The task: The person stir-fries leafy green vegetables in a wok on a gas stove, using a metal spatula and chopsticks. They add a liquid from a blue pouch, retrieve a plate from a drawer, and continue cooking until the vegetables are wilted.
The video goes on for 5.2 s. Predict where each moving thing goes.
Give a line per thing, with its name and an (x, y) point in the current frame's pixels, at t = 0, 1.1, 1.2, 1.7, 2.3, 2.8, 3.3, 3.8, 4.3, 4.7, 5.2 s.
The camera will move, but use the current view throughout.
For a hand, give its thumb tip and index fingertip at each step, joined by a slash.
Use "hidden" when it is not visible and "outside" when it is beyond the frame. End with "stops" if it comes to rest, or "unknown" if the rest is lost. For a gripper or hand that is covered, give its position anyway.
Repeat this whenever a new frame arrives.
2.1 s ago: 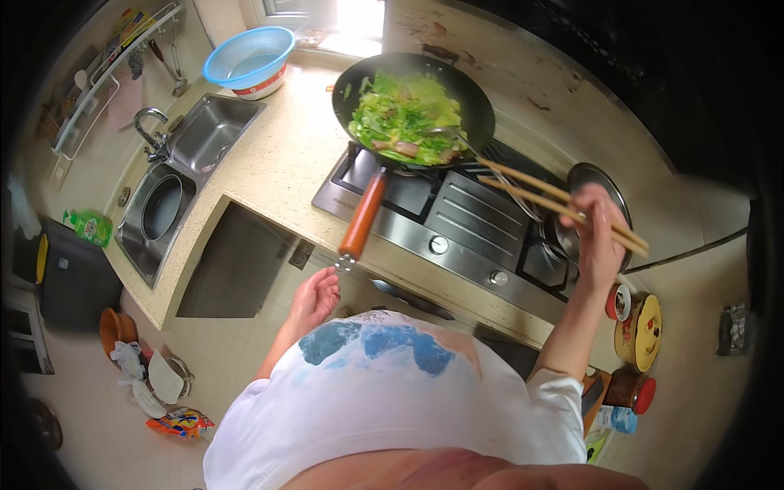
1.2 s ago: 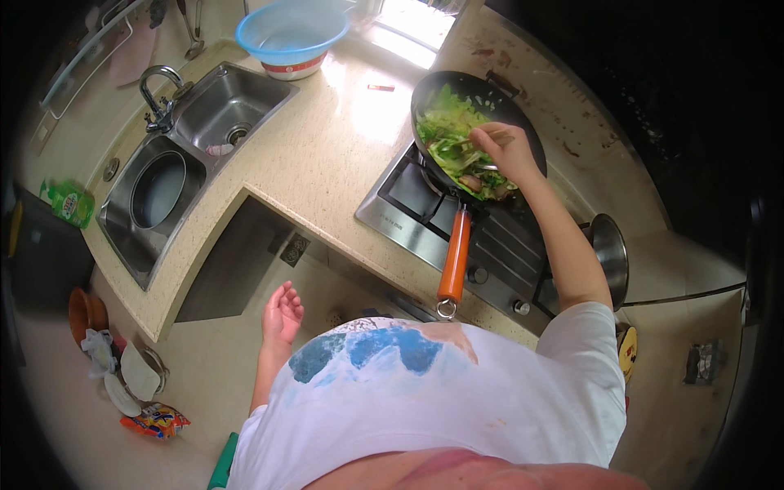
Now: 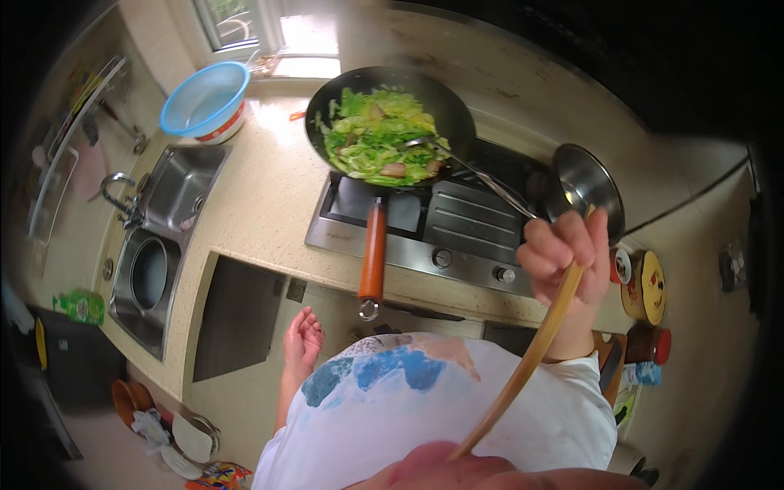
wooden chopsticks: (534, 353) (513, 266) (509, 253) (473, 231) stops
black wok with orange handle: (390, 129) (390, 129) (390, 129) (390, 129) (378, 127) stops
metal spatula: (473, 170) (473, 170) (473, 170) (473, 170) (450, 134) (422, 90) (392, 76) (489, 113) (483, 88) (429, 90) (401, 94)
left hand: (299, 313)/(306, 309) (332, 316)/(341, 311) (331, 316)/(339, 311) (317, 312)/(325, 308) (355, 243)/(378, 243) (372, 235)/(387, 240) (372, 236)/(385, 242) (371, 235)/(384, 241) (373, 233)/(385, 239) stops
right hand: (597, 208)/(588, 264) (545, 257)/(538, 263) (544, 253)/(533, 253) (476, 254)/(469, 248) (507, 155)/(502, 141) (455, 90)/(467, 92) (428, 57)/(437, 56) (527, 113)/(525, 103) (494, 65)/(510, 69) (465, 87)/(479, 80) (429, 97)/(440, 87)

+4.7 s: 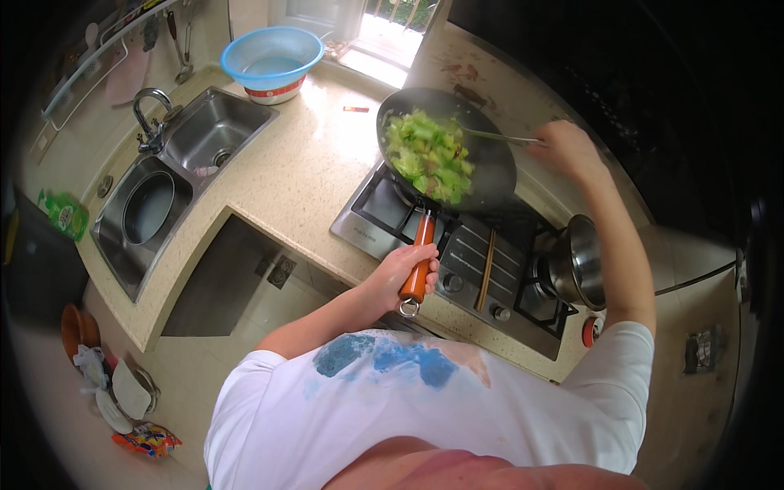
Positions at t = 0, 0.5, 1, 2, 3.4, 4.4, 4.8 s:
metal spatula: (492, 136) (468, 131) (493, 166) (518, 187) (491, 160) (507, 217) (500, 208)
left hand: (433, 246)/(437, 255) (434, 246)/(436, 254) (434, 244)/(435, 253) (437, 246)/(436, 254) (430, 245)/(434, 254) (357, 267)/(374, 276) (375, 313)/(380, 326)
right hand: (537, 149)/(548, 148) (507, 146)/(517, 142) (529, 172)/(538, 169) (560, 196)/(558, 187) (534, 196)/(538, 187) (545, 264)/(544, 259) (564, 361)/(561, 363)

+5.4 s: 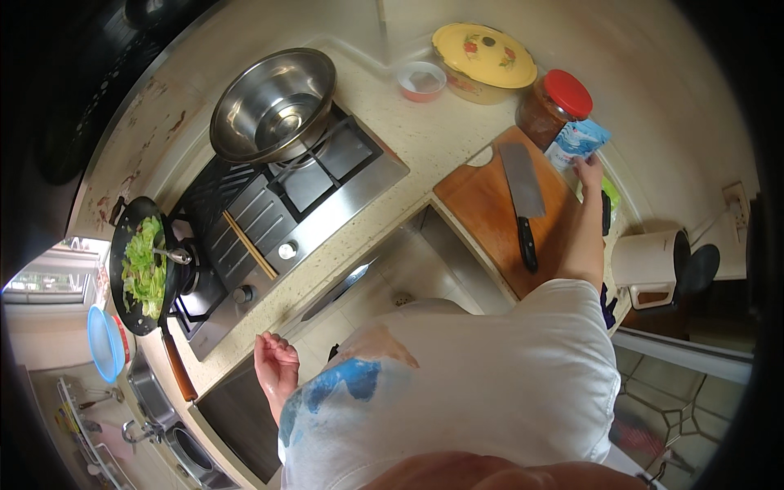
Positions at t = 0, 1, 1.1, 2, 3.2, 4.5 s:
blue and white pouch: (577, 143) (100, 268) (95, 300) (91, 306) (93, 312) (602, 156)
left hand: (258, 338)/(268, 338) (257, 396)/(260, 394) (256, 404)/(258, 403) (250, 420)/(250, 418) (261, 422)/(262, 421) (266, 347)/(270, 347)
right hand: (574, 156)/(579, 152) (127, 176)/(139, 165) (106, 216)/(114, 203) (97, 233)/(101, 221) (101, 233)/(111, 221) (608, 167)/(597, 172)

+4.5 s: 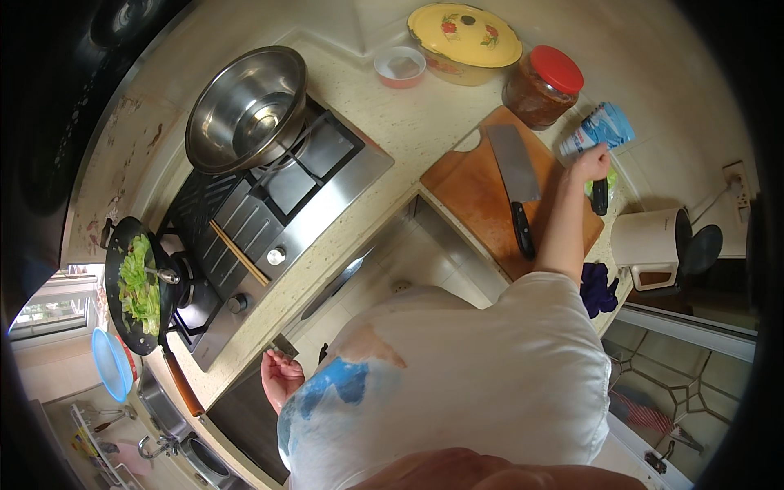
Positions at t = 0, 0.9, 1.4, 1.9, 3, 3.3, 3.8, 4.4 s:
metal spatula: (162, 273) (162, 273) (130, 301) (117, 235) (113, 321) (126, 309) (128, 254) (126, 318)
blue and white pouch: (597, 132) (523, 245) hidden hidden hidden hidden hidden hidden
left hand: (266, 354)/(270, 353) (207, 388)/(209, 372) (186, 380)/(193, 372) stops
right hand: (604, 143)/(592, 148) (189, 261)/(176, 247) (119, 276)/(113, 270) (93, 210)/(97, 203) (97, 295)/(91, 292) (115, 286)/(110, 280) (120, 231)/(121, 215) (114, 297)/(108, 286)

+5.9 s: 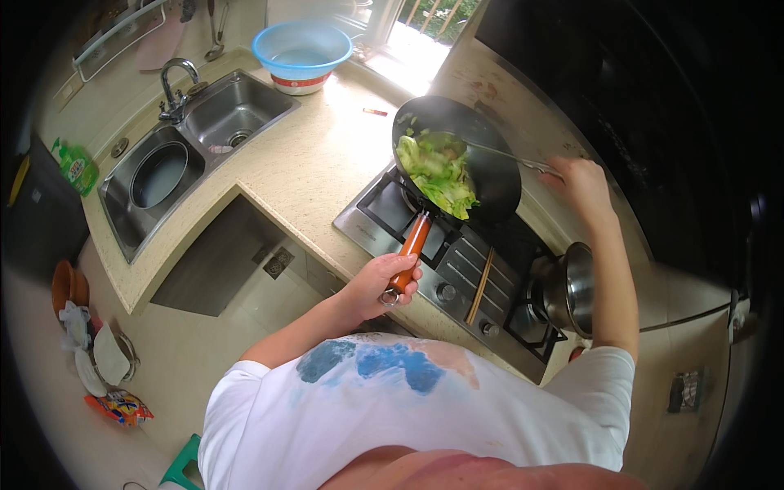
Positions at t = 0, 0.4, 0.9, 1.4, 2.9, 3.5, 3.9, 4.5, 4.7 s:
metal spatula: (495, 152) (488, 179) (492, 161) (515, 138) (468, 185) (493, 189) (479, 185) (504, 219) (509, 226)
left hand: (413, 255)/(419, 264) (417, 255)/(413, 271) (414, 254)/(419, 264) (414, 254)/(419, 264) (369, 254)/(383, 266) (317, 265)/(329, 268) (307, 284)/(318, 286) (311, 323)/(323, 320) (299, 356)/(309, 353)
right hand: (547, 179)/(557, 171) (531, 198)/(537, 190) (527, 169)/(539, 176) (551, 158)/(559, 154) (503, 220)/(506, 214) (532, 217)/(534, 215) (515, 217)/(518, 215) (531, 255)/(532, 244) (544, 246)/(550, 232)

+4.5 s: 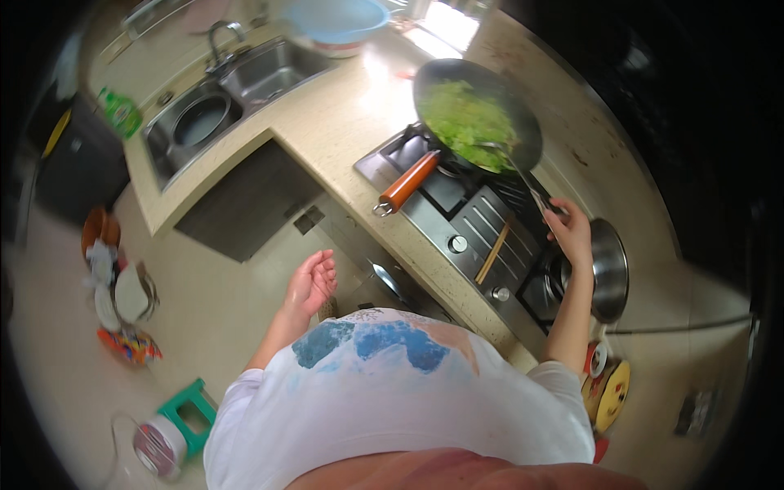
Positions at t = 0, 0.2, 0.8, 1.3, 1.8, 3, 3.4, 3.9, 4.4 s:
pink rice cooker lid: (154, 448) (154, 448) (154, 448) (154, 448) (154, 448) (153, 453) (147, 457) (133, 464) (146, 462)
left hand: (318, 253)/(330, 252) (301, 285)/(311, 283) (230, 350)/(236, 347) (183, 404)/(186, 401) (167, 419)/(170, 416) (170, 440)/(158, 445) (166, 451)/(153, 455) (146, 482)/(145, 481) (162, 462)/(153, 466)
right hand: (547, 215)/(549, 206) (561, 207)/(569, 195) (329, 295)/(325, 290) (225, 350)/(223, 343) (228, 323)/(231, 318) unknown

